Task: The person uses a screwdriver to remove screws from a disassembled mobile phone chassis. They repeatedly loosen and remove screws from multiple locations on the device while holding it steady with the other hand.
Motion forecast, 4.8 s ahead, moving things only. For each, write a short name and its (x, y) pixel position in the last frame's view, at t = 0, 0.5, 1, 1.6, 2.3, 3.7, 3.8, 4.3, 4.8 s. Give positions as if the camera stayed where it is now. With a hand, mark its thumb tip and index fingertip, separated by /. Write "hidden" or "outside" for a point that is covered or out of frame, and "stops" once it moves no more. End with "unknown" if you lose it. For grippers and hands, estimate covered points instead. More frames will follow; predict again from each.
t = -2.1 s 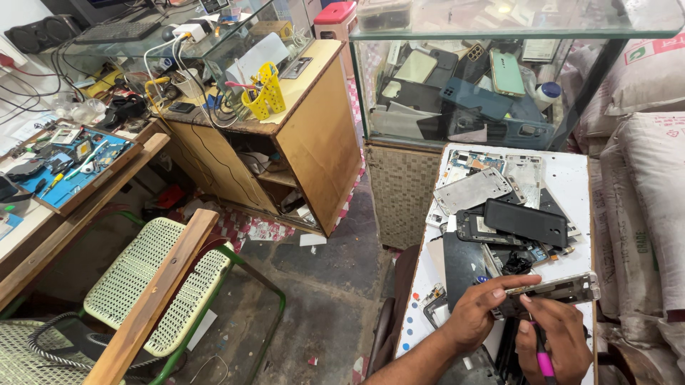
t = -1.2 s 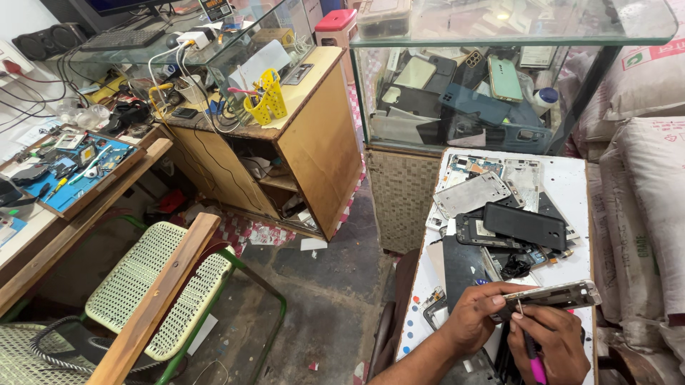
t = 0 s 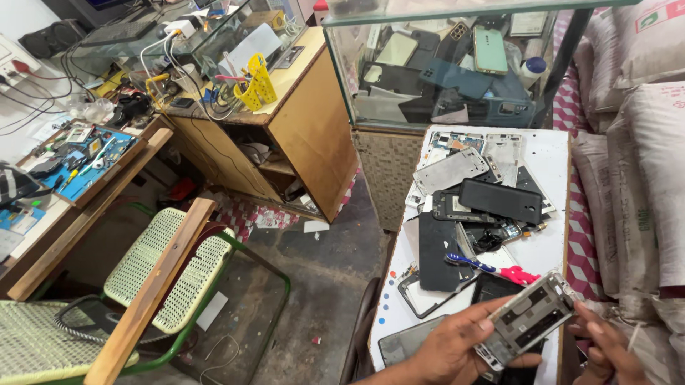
silver phone chassis: (526, 320) (542, 358) (538, 354) (534, 348) (557, 357) (526, 347) (519, 343) (463, 293) (461, 295)
pink-handled screwdriver: (621, 366) (622, 368) (624, 370) (598, 340) (575, 327) (627, 351) (626, 353) (573, 354) (504, 355)
left hand: (487, 320)/(524, 307) (540, 375)/(550, 347) (516, 332)/(555, 341) (512, 337)/(541, 344) (538, 374)/(547, 367) (522, 347)/(538, 344) (514, 339)/(536, 334) (435, 276)/(486, 286) (432, 277)/(482, 286)
right hand: (598, 347)/(596, 319) (584, 355)/(586, 332) (610, 343)/(615, 322) (558, 313)/(554, 300) (550, 309)/(548, 285) (617, 310)/(585, 299) (615, 311)/(594, 297) (596, 335)/(586, 313) (478, 334)/(473, 317)

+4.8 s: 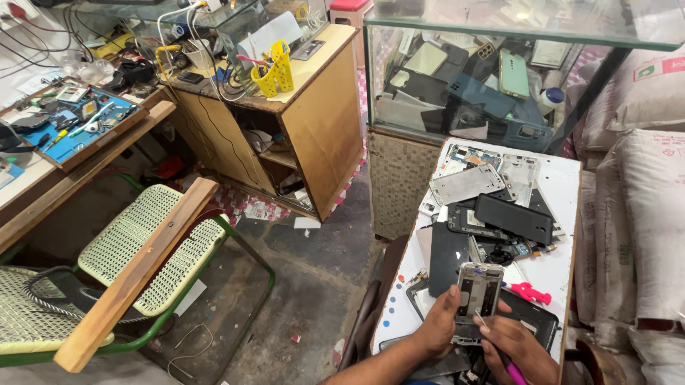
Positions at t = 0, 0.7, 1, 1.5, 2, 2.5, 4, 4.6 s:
pink-handled screwdriver: (512, 368) (532, 356) (534, 356) (533, 356) (510, 358) (516, 358) (520, 362) (519, 363)
left hand: (451, 283)/(495, 298) (459, 290)/(492, 296) (460, 296)/(492, 296) stops
right hand: (486, 344)/(484, 327) (514, 328)/(496, 320) (516, 327)/(498, 320) (513, 328)/(499, 317) (483, 337)/(487, 324) (487, 335)/(490, 321) (497, 337)/(491, 322) (494, 337)/(489, 322)

